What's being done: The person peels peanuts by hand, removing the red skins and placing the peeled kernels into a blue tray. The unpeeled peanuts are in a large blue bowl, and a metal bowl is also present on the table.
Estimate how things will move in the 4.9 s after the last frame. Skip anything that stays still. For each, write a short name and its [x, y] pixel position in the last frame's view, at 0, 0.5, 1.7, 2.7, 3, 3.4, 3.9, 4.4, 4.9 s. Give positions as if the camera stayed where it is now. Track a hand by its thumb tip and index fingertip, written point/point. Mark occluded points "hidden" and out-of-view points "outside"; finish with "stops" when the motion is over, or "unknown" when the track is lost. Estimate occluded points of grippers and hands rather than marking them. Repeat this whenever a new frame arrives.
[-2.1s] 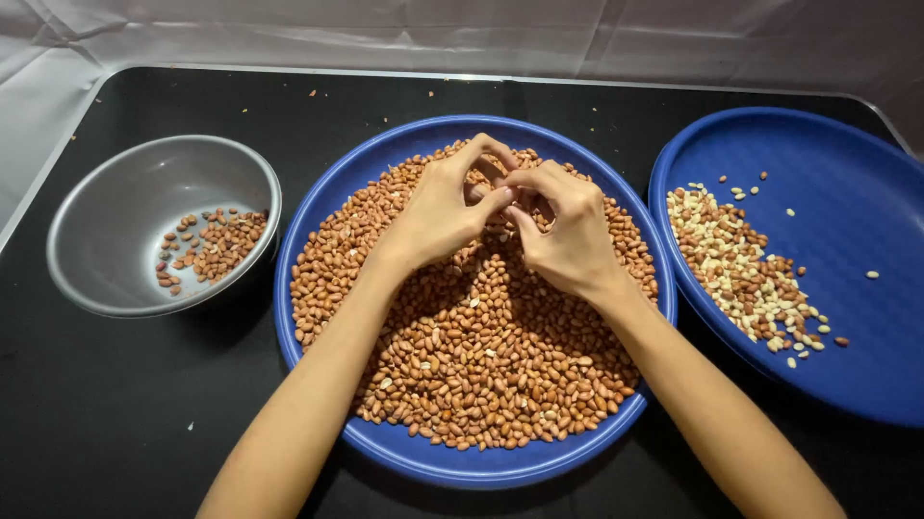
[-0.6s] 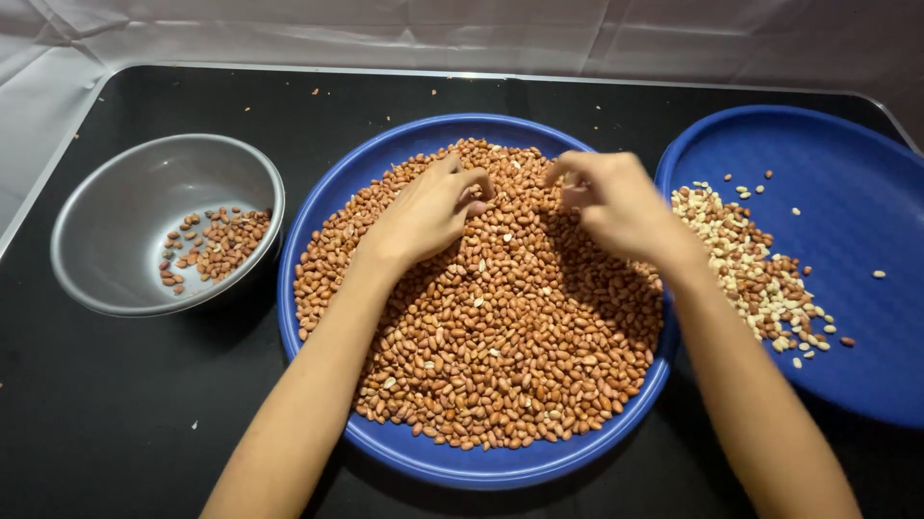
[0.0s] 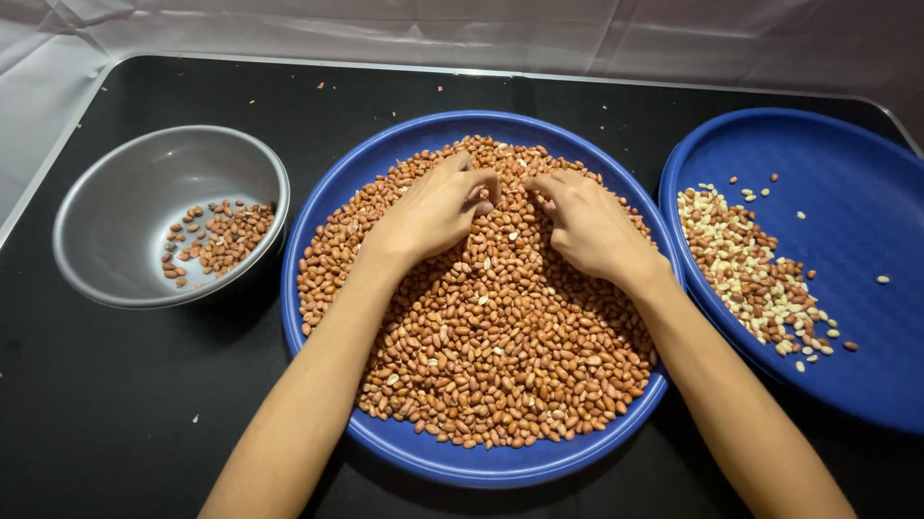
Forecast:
left hand: [490, 206]/[502, 187] [507, 209]/[514, 194] [507, 211]/[503, 214] [495, 202]/[494, 209] [497, 205]/[490, 204] [496, 205]/[489, 206] [495, 207]/[491, 207] [488, 219]/[487, 213] [423, 196]/[423, 189]
right hand: [548, 210]/[522, 188] [536, 208]/[517, 200] [523, 227]/[509, 218] [716, 174]/[724, 194] [620, 239]/[583, 209] [545, 278]/[515, 247] [548, 271]/[543, 275] [492, 321]/[460, 312] [503, 330]/[459, 321]

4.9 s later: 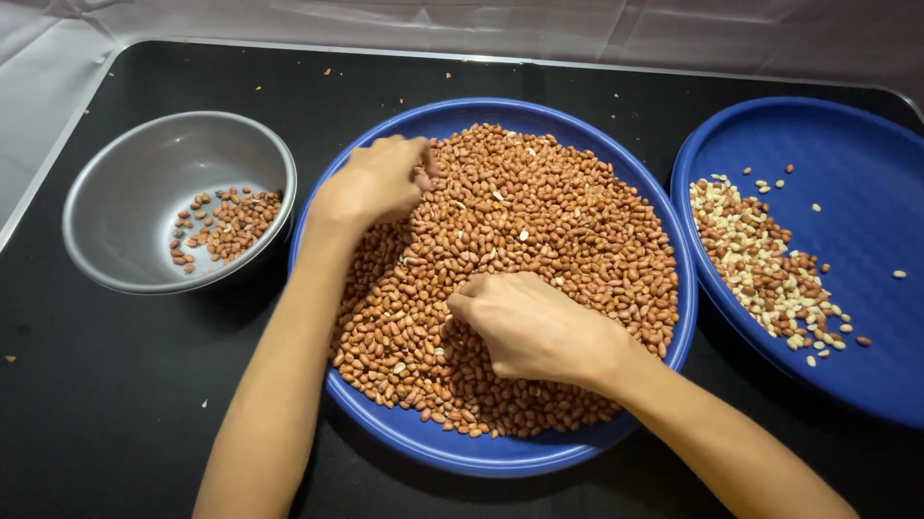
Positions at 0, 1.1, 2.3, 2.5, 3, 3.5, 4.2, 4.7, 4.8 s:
left hand: [430, 185]/[429, 178] [405, 186]/[401, 161] [400, 189]/[387, 175] [417, 198]/[407, 169] [505, 277]/[543, 229] [425, 198]/[416, 169] [449, 219]/[446, 208] [476, 287]/[471, 298] [479, 287]/[478, 303]
right hand: [509, 322]/[464, 312] [750, 168]/[718, 175] [593, 256]/[569, 241] [573, 259]/[550, 245] [584, 248]/[555, 228] [596, 241]/[555, 221] [556, 307]/[514, 290] [658, 204]/[658, 213] [696, 200]/[692, 210]

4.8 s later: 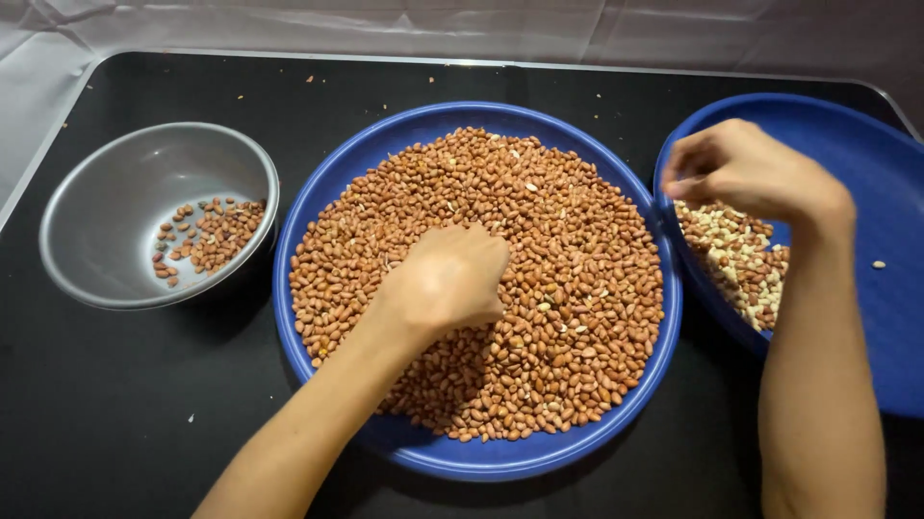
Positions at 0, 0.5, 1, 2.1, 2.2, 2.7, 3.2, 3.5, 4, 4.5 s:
pale peanut kernel: hidden hidden [522, 200] [510, 198] [513, 198] [512, 179] [507, 180] [509, 187] [512, 200] [513, 197]
left hand: [468, 289]/[467, 304] [495, 226]/[501, 247] [519, 197]/[509, 190] [527, 233]/[512, 205] [529, 230]/[513, 206] [511, 191]/[519, 194] [506, 188]/[496, 197] [510, 179]/[503, 206] [506, 206]/[501, 209] [484, 218]/[491, 198]
right hand: [679, 196]/[675, 206] [659, 173]/[634, 171] [521, 200]/[513, 191] [530, 189]/[520, 192] [541, 181]/[526, 185] [665, 123]/[651, 142] [732, 134]/[739, 171] [671, 138]/[690, 169] [511, 200]/[494, 191] [507, 198]/[503, 193]

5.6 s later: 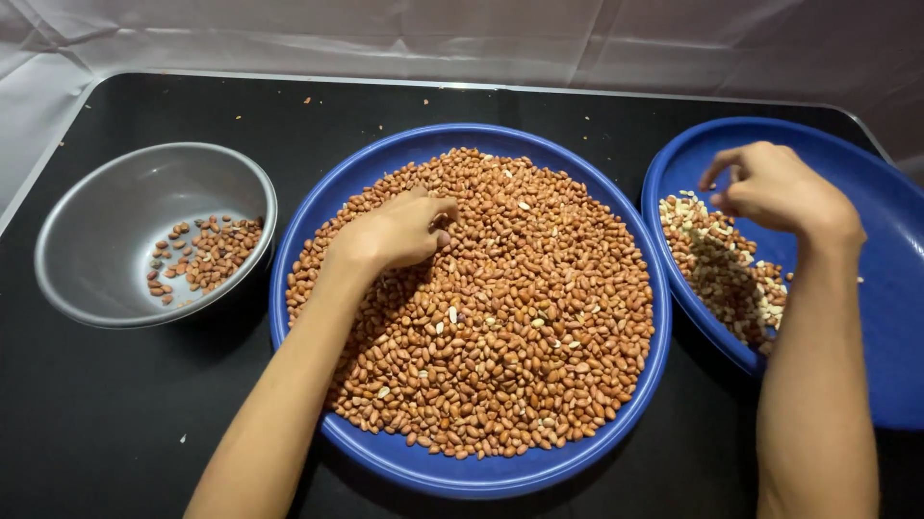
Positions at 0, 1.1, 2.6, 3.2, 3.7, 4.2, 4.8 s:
left hand: [442, 237]/[455, 221] [491, 226]/[510, 205] [483, 245]/[471, 209] [536, 373]/[544, 294] [470, 292]/[537, 264] [516, 259]/[527, 201] [497, 251]/[510, 216]
right hand: [724, 204]/[702, 197] [510, 228]/[507, 218] [508, 228]/[514, 222] [520, 221]/[526, 222] [542, 188]/[548, 183] [544, 197]/[545, 188] [530, 228]/[525, 226]

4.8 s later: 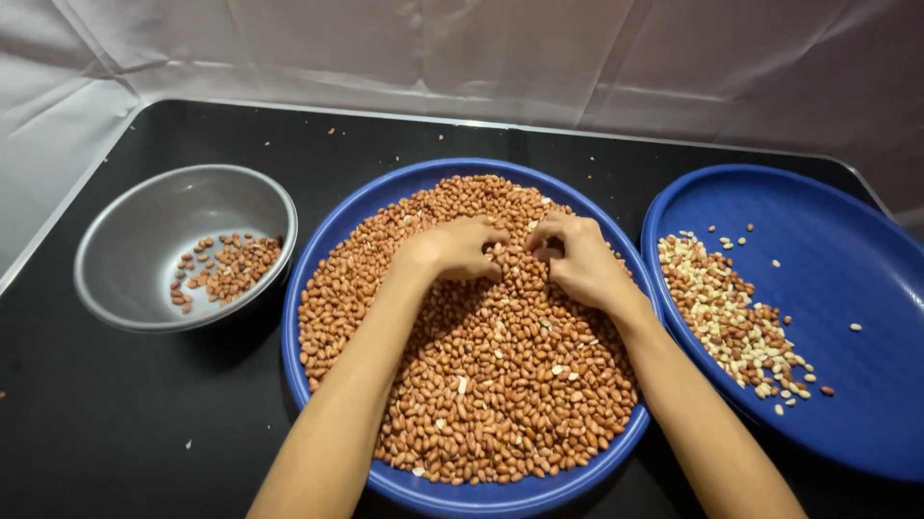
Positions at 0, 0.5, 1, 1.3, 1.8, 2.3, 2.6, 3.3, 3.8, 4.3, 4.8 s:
left hand: [498, 278]/[512, 246] [499, 277]/[530, 242] [533, 317]/[535, 314] [529, 301]/[531, 299] [524, 311]/[533, 299] [523, 302]/[528, 303] [528, 303]/[530, 303] [536, 292]/[535, 286] [551, 316]/[550, 305] [518, 278]/[517, 277] [526, 297]/[530, 291]
right hand: [531, 258]/[526, 256] [530, 246]/[530, 242] [537, 234]/[534, 229] [537, 234]/[533, 230] [542, 231]/[540, 226] [539, 232]/[536, 227] [540, 233]/[535, 227] [536, 232]/[532, 227] [536, 233]/[531, 227] [537, 236]/[536, 226] [570, 273]/[561, 274]

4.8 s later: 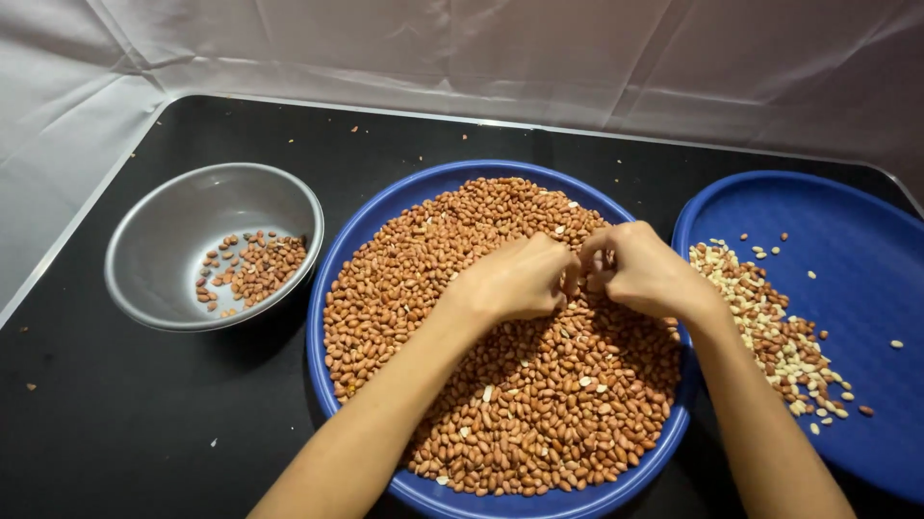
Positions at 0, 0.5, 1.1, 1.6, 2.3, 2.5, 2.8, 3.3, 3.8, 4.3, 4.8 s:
pale peanut kernel: hidden hidden hidden hidden [571, 229] [570, 233] [627, 235] hidden hidden hidden hidden
left hand: [553, 304]/[558, 298] [553, 315]/[566, 299] [512, 236]/[524, 240] [559, 234]/[555, 229] [565, 234]/[567, 228] [558, 232]/[568, 225] [556, 273]/[548, 269] [532, 271]/[546, 281] [531, 252]/[544, 249] [532, 256]/[531, 245] [527, 276]/[522, 267]
right hand: [600, 281]/[591, 282] [591, 277]/[579, 276] [740, 248]/[731, 248] [572, 249]/[576, 227] [564, 231]/[566, 228] [565, 236]/[568, 231] [631, 241]/[631, 239] [750, 246]/[722, 242] [594, 244]/[585, 237] [565, 256]/[562, 258] [559, 271]/[557, 270]

